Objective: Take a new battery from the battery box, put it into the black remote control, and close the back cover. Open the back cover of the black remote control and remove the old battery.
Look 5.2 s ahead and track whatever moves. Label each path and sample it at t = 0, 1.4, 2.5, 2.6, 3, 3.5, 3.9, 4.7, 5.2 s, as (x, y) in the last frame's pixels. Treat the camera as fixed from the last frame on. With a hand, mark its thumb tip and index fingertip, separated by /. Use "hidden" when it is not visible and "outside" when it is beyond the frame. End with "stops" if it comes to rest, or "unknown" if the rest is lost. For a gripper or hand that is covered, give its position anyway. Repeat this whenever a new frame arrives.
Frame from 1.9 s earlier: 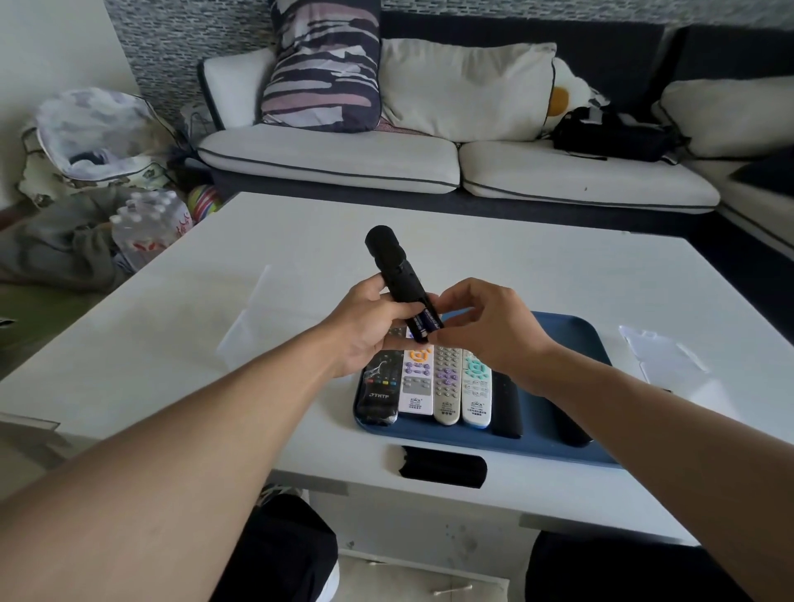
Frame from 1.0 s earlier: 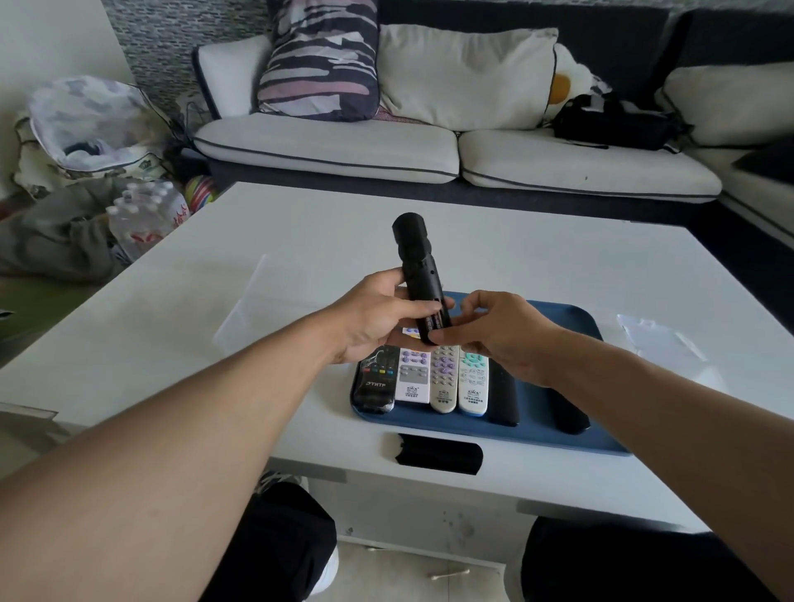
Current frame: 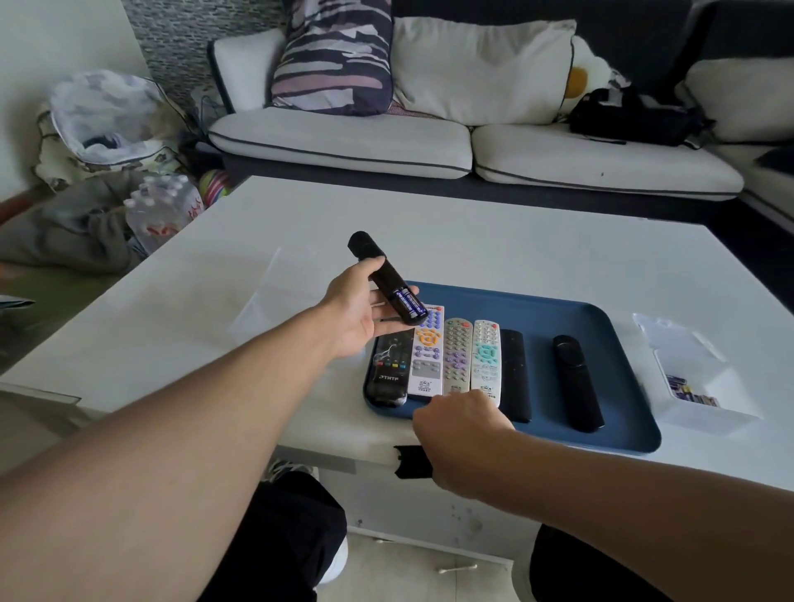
slim black remote control: (387, 278) (420, 267) (472, 299) (493, 305) (567, 351) (553, 380) stops
black battery cover: (418, 462) (438, 301) (495, 328) (517, 332) hidden hidden hidden hidden hidden
slim black remote control: (577, 382) (577, 382) (577, 382) (577, 382) (577, 382) (577, 382) (603, 394) (538, 288) (522, 293)
left hand: (387, 263)/(396, 278) (425, 265)/(430, 270) (455, 270)/(438, 259) (456, 271)/(448, 265) (468, 378)/(466, 331) (464, 394)/(475, 345) (470, 392)/(472, 342) (510, 297)/(461, 263) (475, 303)/(468, 299)
right hand: (445, 449)/(434, 435) (450, 318)/(444, 326) (461, 296)/(439, 303) (474, 304)/(466, 308) (553, 357)/(565, 342) (535, 390)/(551, 386) (567, 367)/(557, 366) (515, 308)/(523, 293) (500, 296)/(505, 299)

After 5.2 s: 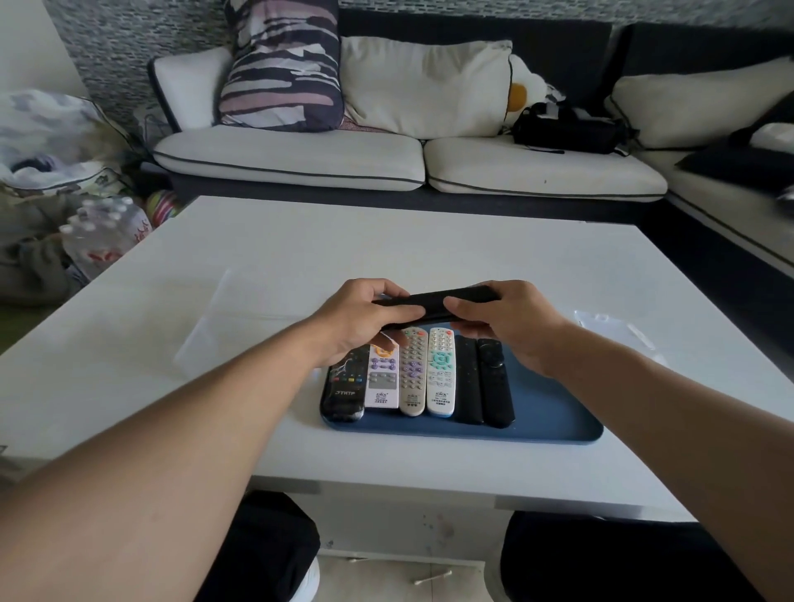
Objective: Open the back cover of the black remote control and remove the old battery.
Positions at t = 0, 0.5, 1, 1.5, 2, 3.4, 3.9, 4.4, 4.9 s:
slim black remote control: (437, 305) (428, 326) (435, 336) (445, 331) (437, 336) (417, 310) (412, 315) (411, 327) (380, 313)
black battery cover: hidden hidden hidden hidden hidden (444, 313) (439, 316) (439, 335) (428, 389)
left hand: (421, 313)/(415, 309) (426, 346)/(417, 319) (434, 352)/(421, 324) (444, 345)/(423, 310) (430, 345)/(408, 304) (407, 315)/(399, 298) (398, 304)/(391, 299) (405, 319)/(394, 308) (381, 303)/(365, 296)
right hand: (444, 305)/(451, 307) (434, 319)/(441, 320) (425, 321)/(432, 330) (435, 303)/(443, 338) (425, 316)/(414, 317) (446, 305)/(450, 309) (436, 328)/(436, 297) (432, 355)/(428, 327) (438, 407)/(429, 373)

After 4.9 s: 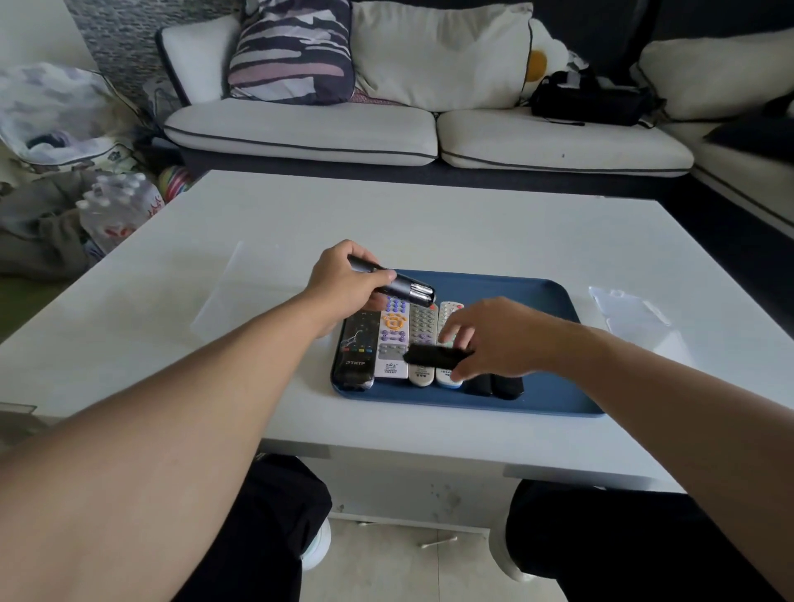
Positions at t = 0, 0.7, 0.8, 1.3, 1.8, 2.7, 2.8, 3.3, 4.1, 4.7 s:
slim black remote control: (391, 281) (395, 292) (395, 291) (405, 291) (411, 255) (410, 280) (411, 267) (410, 265) (424, 272) (426, 258)
black battery cover: (438, 357) (413, 425) (413, 429) (432, 432) stops
silver and black battery: (422, 289) (425, 304) (424, 305) (428, 322) (424, 287) (419, 314) (423, 306) (426, 312) (430, 321) (424, 306)
silver and black battery: (419, 295) (421, 312) (421, 311) (418, 326) (414, 289) hidden hidden hidden (423, 321) (403, 297)
left hand: (391, 274)/(375, 267) (398, 286)/(382, 276) (397, 285)/(381, 274) (415, 271)/(401, 269) (412, 247)/(425, 261) (422, 268)/(429, 288) (421, 257)/(429, 278) (420, 251)/(428, 274) (437, 263)/(446, 284) (428, 238)/(436, 270)
right hand: (448, 377)/(439, 344) (446, 428)/(432, 402) (442, 424)/(435, 406) (425, 331)/(441, 328) (412, 298)/(423, 322) (424, 296)/(410, 301) (421, 285)/(407, 292) (421, 286)/(407, 284) (425, 293)/(429, 293) (441, 282)/(431, 293)

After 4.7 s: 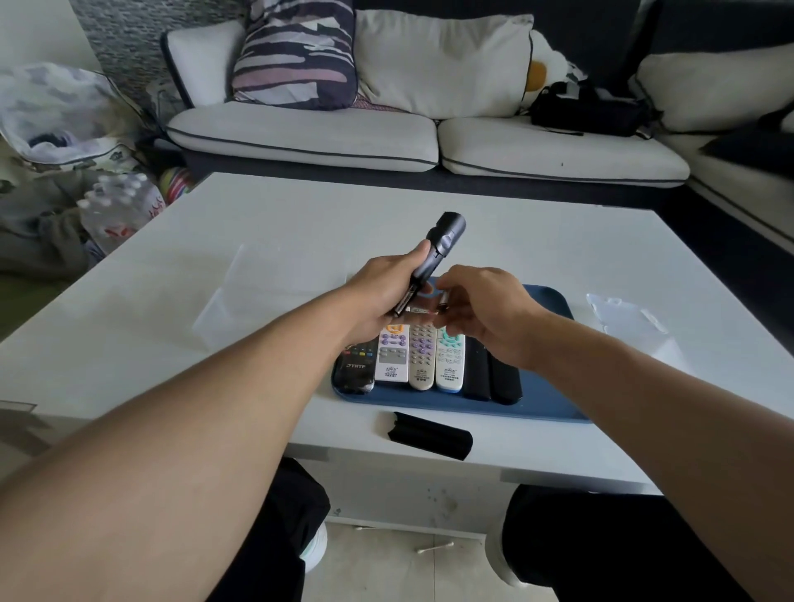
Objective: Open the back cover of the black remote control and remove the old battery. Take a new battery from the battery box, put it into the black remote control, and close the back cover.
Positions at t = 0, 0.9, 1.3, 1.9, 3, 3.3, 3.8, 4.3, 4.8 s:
slim black remote control: (428, 263) (423, 273) (415, 269) (423, 279) (516, 283) (511, 283) (507, 279) (459, 280) (310, 263)
silver and black battery: (426, 310) hidden hidden (544, 302) hidden hidden hidden hidden hidden
left hand: (430, 243)/(438, 275) (419, 263)/(428, 283) (418, 258)/(427, 273) (425, 263)/(439, 276) (515, 269)/(529, 279) (510, 269)/(524, 279) (502, 263)/(520, 276) (451, 272)/(463, 279) (306, 248)/(320, 254)
right hand: (442, 287)/(433, 298) (404, 307)/(391, 301) (410, 310)/(391, 298) (534, 288)/(526, 297) (665, 347)/(639, 339) (669, 346)/(638, 339) (664, 344)/(642, 344) (544, 290)/(531, 291) (382, 298)/(371, 304)

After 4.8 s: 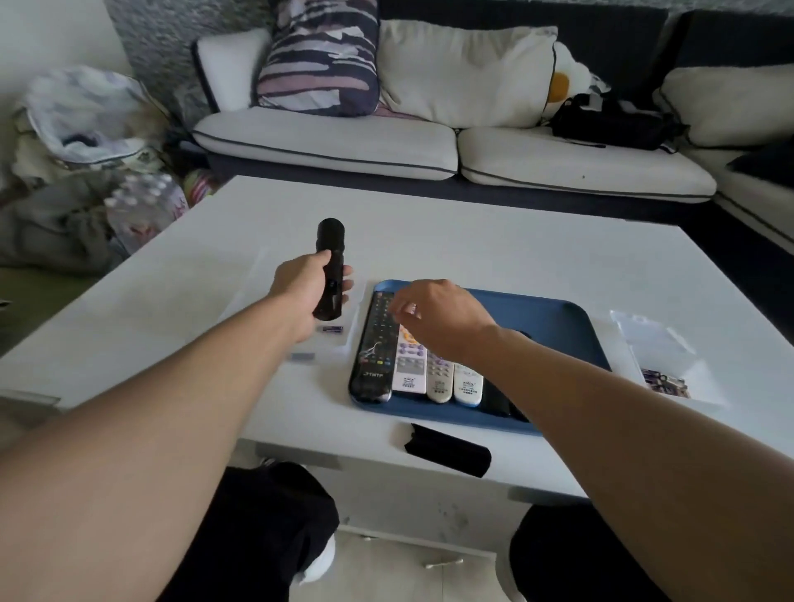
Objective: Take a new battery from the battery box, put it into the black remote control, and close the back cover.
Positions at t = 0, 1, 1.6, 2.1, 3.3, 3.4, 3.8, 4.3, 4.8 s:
slim black remote control: (330, 269) (245, 290) (248, 290) (270, 275) (465, 268) (462, 267) (455, 263) (441, 256) (416, 245)
purple and black battery: (330, 329) hidden hidden (357, 295) (456, 279) (455, 281) (444, 281) (439, 294) (421, 282)
purple and black battery: (301, 357) (301, 357) (334, 326) (362, 299) (519, 260) (517, 262) (508, 262) (500, 262) (493, 262)
left hand: (327, 254)/(340, 261) (231, 280)/(242, 284) (234, 277)/(244, 281) (263, 263)/(277, 262) (452, 237)/(467, 262) (456, 243)/(472, 263) (451, 253)/(473, 265) (448, 262)/(458, 262) (424, 254)/(428, 249)
right hand: (401, 307)/(390, 312) (319, 332)/(300, 347) (336, 330)/(326, 339) (355, 287)/(344, 281) (462, 270)/(464, 258) (460, 270)/(461, 257) (449, 272)/(455, 265) (438, 276)/(458, 267) (489, 272)/(471, 256)

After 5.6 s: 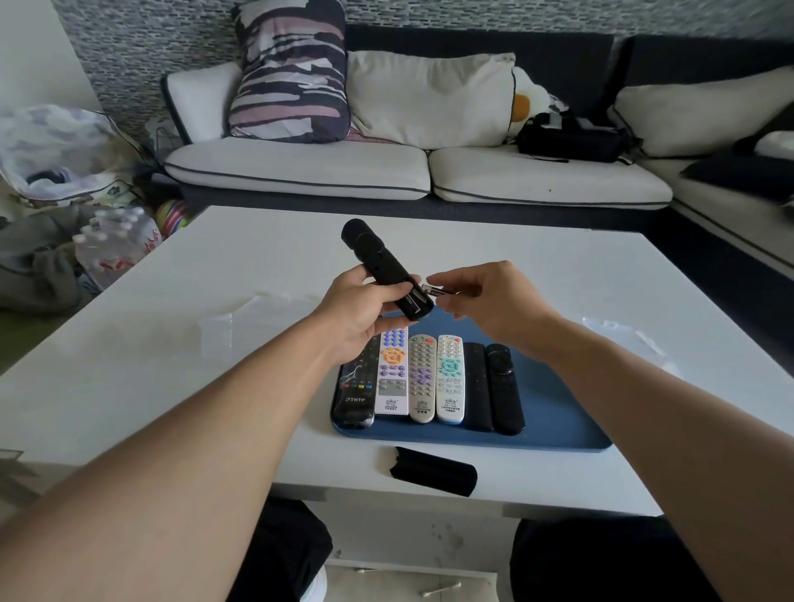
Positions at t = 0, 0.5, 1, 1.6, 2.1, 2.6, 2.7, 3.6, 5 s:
slim black remote control: (387, 269) (385, 266) (378, 262) (377, 262) (375, 263) (399, 281) (402, 282) (386, 285) (416, 288)
black battery cover: (434, 472) (434, 472) (434, 472) (434, 472) (434, 472) (434, 472) (434, 472) (417, 469) (434, 326)
purple and black battery: (412, 304) (407, 297) (407, 295) (409, 294) (404, 297) (415, 320) (419, 322) (406, 323) hidden
purple and black battery: (439, 290) (426, 294) (436, 280) (423, 281) (413, 291) (424, 317) (427, 318) (413, 319) hidden
left hand: (409, 288)/(405, 274) (398, 277)/(406, 270) (397, 280)/(398, 266) (398, 282)/(402, 272) (399, 281)/(396, 268) (420, 301)/(419, 286) (421, 304)/(422, 287) (408, 307)/(402, 295) (424, 285)/(431, 292)
right hand: (442, 298)/(431, 281) (431, 301)/(434, 291) (437, 291)/(436, 285) (426, 284)/(432, 280) (423, 296)/(419, 288) (420, 338)/(437, 325) (425, 341)/(447, 322) (423, 492)/(427, 445) (420, 306)/(442, 297)

